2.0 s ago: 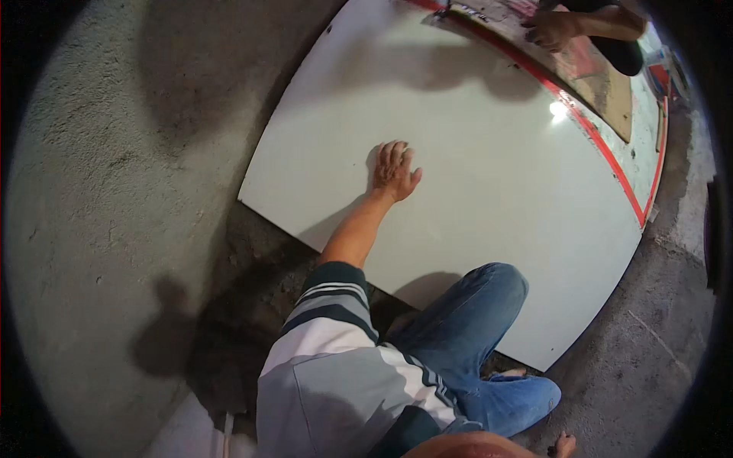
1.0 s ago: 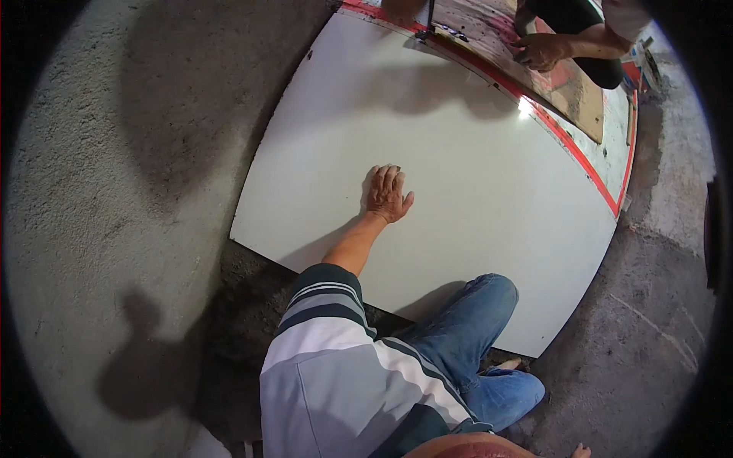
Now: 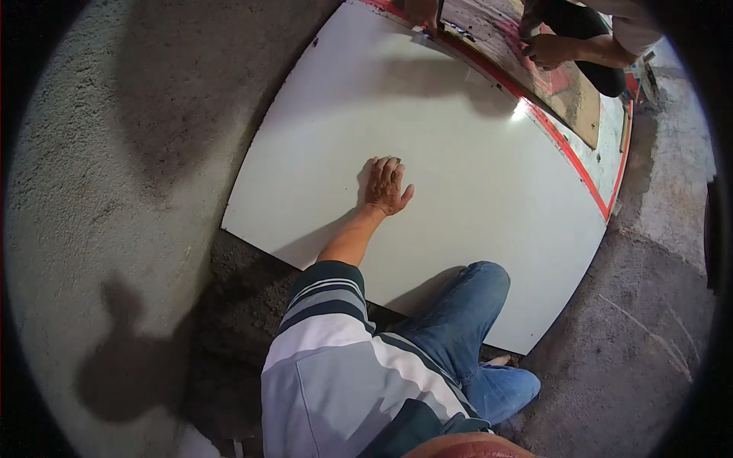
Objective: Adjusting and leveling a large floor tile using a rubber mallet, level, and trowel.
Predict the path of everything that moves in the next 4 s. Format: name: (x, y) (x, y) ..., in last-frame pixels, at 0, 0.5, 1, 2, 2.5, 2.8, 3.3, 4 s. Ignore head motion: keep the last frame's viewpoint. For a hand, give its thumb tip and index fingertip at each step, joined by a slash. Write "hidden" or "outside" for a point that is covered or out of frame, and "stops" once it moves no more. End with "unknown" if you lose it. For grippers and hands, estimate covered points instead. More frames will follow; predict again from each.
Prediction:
left hand: (412, 186)/(404, 165) (406, 175)/(401, 157) (395, 161)/(385, 144) (473, 189)/(468, 167) (361, 210)/(347, 191) (356, 191)/(340, 171) (266, 272)/(247, 265) (282, 343)/(268, 340)
right hand: outside outside outside (488, 440)/(491, 432) (473, 410)/(466, 403) (463, 408)/(455, 404) (499, 381)/(496, 380) (531, 352)/(534, 349)

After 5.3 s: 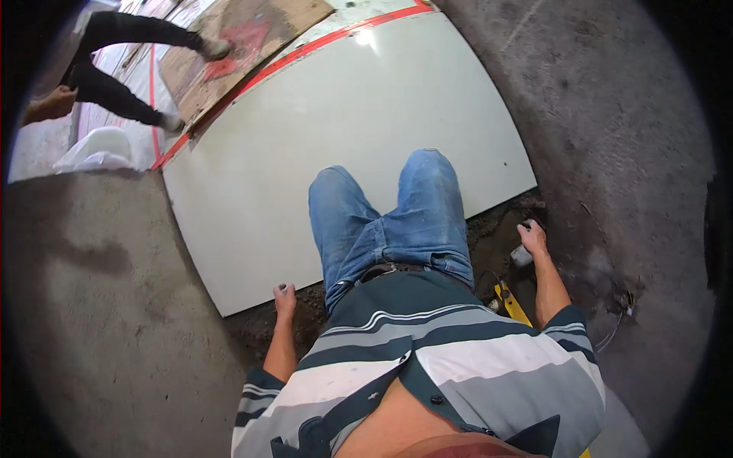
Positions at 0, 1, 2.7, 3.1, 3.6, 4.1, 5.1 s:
left hand: (292, 283)/(283, 284) (310, 288)/(301, 291) (294, 276)/(285, 278) (300, 280)/(289, 282) (304, 281)/(295, 285) (264, 218)/(264, 226) (217, 186)/(232, 193)
right hand: (519, 226)/(527, 223) (524, 199)/(529, 199) (523, 207)/(528, 205) (518, 212)/(525, 209) (526, 214)/(532, 211) (548, 214)/(555, 209) (373, 107)/(387, 109)

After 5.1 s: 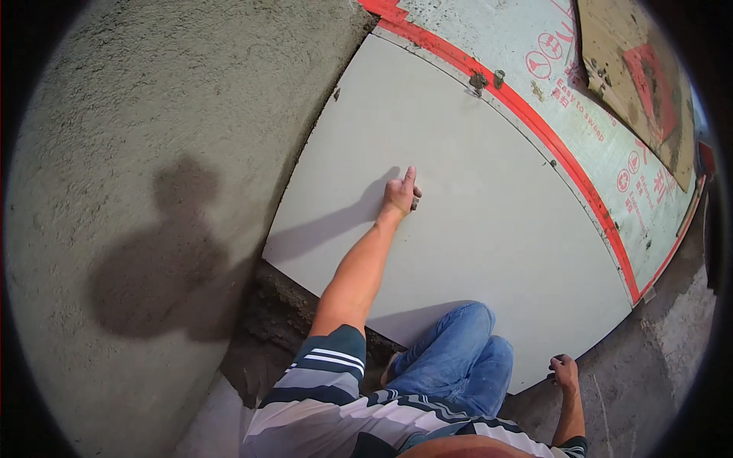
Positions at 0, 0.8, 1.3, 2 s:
left hand: (412, 166)/(416, 194) (403, 151)/(417, 181) (401, 245)/(419, 251) (381, 292)/(383, 293)
right hand: (554, 360)/(553, 359) (548, 384)/(548, 384) (516, 409)/(517, 410) (512, 391)/(513, 388)

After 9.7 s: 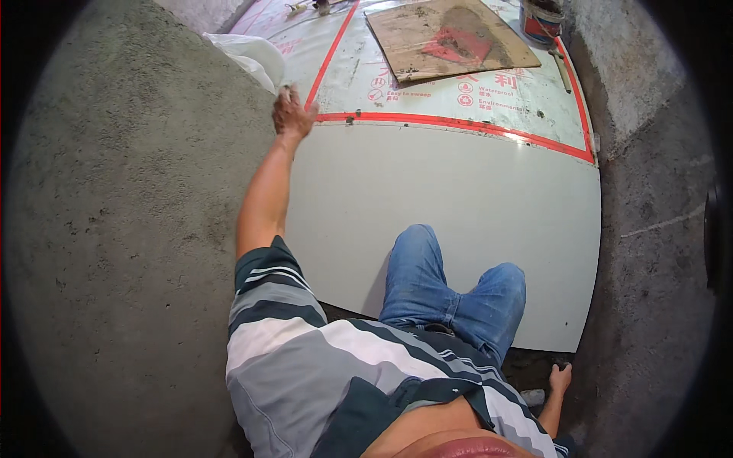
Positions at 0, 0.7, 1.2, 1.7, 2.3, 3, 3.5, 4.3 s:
dirty grey-white rag: hidden (261, 11) (229, 28) (464, 65) (552, 213) (568, 261) (563, 302) (516, 391)
left hand: (316, 104)/(293, 84) (243, 5)/(199, 23) outside/(196, 17) (447, 55)/(460, 52) (553, 232)/(555, 236) (573, 240)/(570, 245) (578, 278)/(568, 295) (446, 181)/(437, 166)
right hand: (556, 366)/(566, 363) (555, 372)/(567, 370) (566, 341)/(581, 335) (538, 151)/(522, 149) (567, 223)/(561, 221) (572, 265)/(578, 260) (569, 310)/(577, 311) (516, 413)/(524, 410)

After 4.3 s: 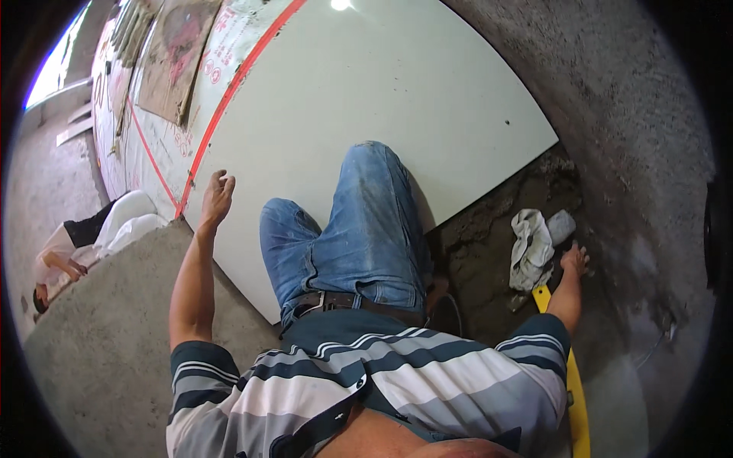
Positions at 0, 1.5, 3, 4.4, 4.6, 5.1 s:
rubber mallet: (560, 229) (377, 33) (410, 29) (268, 131) (256, 148) (238, 175)
right hand: (569, 254)/(576, 242) (390, 52)/(405, 65) (421, 55)/(438, 68) (279, 149)/(297, 150) (265, 163)/(282, 164) (245, 187)/(261, 184)

